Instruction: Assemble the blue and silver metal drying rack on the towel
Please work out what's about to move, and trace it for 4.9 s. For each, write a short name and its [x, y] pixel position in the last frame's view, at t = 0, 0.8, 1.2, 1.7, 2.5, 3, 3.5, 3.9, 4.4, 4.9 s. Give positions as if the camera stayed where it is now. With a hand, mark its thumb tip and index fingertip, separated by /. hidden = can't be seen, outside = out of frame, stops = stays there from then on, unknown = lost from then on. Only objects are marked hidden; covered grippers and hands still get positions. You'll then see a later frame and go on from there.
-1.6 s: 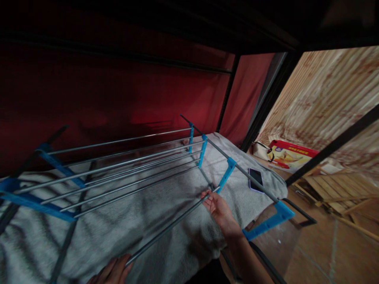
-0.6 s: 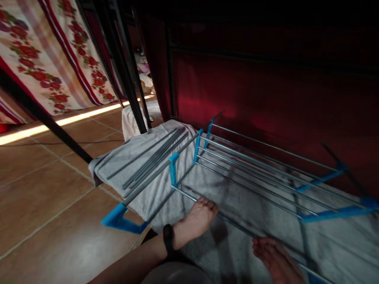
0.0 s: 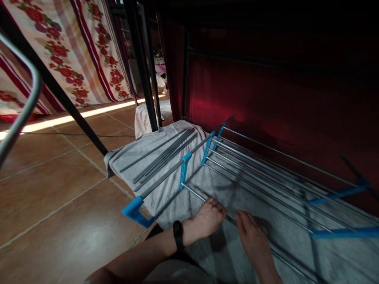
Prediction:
silver metal rod: [232, 221] [227, 217] [227, 221] [227, 220] [230, 222] [230, 222] [245, 234] stops
blue and silver drying rack: [250, 192] [250, 192] [250, 192] [250, 192] [256, 190] [252, 189] [254, 188] [258, 188] [253, 187] [251, 188]
left hand: [219, 218]/[223, 215] [211, 207]/[213, 208] [211, 210]/[212, 211] [212, 212]/[212, 211] [212, 213]/[213, 211] [211, 210]/[212, 211] [263, 216]/[268, 214] [304, 225]/[317, 223] [307, 227]/[315, 225] [310, 230]/[316, 227]
right hand: [238, 220]/[232, 215] [250, 238]/[243, 231] [265, 253]/[257, 247] [261, 251]/[257, 245] outside outside outside outside outside outside

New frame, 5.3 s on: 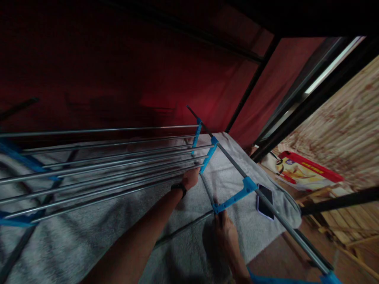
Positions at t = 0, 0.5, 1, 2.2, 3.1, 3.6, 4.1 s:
silver metal rod: [161, 241] [153, 246] [155, 244] [150, 246] [145, 258] [146, 251] [147, 249]
blue and silver drying rack: [143, 187] [144, 187] [144, 185] [142, 186] [139, 196] stops
left hand: [197, 173]/[203, 166] [191, 228]/[196, 220] [189, 227]/[197, 222] [192, 225]/[200, 221] outside outside outside
right hand: [219, 216]/[217, 211] [221, 216]/[219, 209] [221, 218]/[219, 211] [220, 218]/[218, 209] [138, 276]/[121, 269] [137, 269]/[111, 273] [137, 264]/[114, 267]

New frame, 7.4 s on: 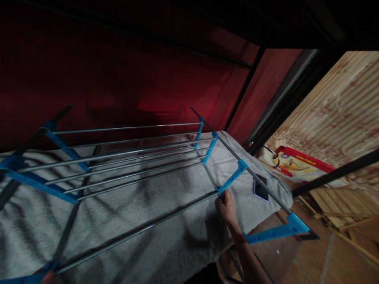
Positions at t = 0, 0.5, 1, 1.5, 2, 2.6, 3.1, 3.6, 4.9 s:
silver metal rod: [160, 220] [160, 220] [160, 220] [165, 212] [169, 212] [166, 216] [160, 222] [157, 227] [158, 223]
blue and silver drying rack: [154, 178] [153, 177] [155, 174] [158, 173] [160, 173] [158, 176] [155, 179] [151, 186] [155, 181]
right hand: [221, 200]/[220, 191] [223, 199]/[219, 191] [227, 208]/[225, 204] [227, 207]/[224, 206] [226, 209]/[221, 206] [226, 206]/[222, 206] [212, 215]/[212, 203] [188, 218]/[183, 205] [187, 226]/[185, 215]

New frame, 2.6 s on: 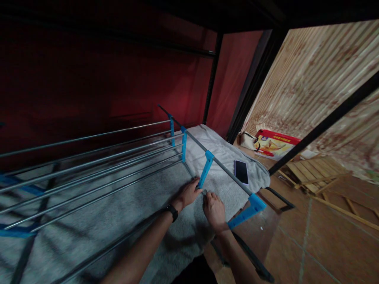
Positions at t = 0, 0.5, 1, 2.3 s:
silver metal rod: [147, 223] [135, 233] [132, 239] [135, 234]
blue and silver drying rack: [131, 185] [130, 189] [120, 197] [128, 190]
left hand: [200, 190]/[202, 183] [116, 254]/[126, 237] outside outside
right hand: [208, 199]/[205, 199] [195, 211]/[194, 199] [170, 220]/[164, 208] [170, 228]/[169, 217]

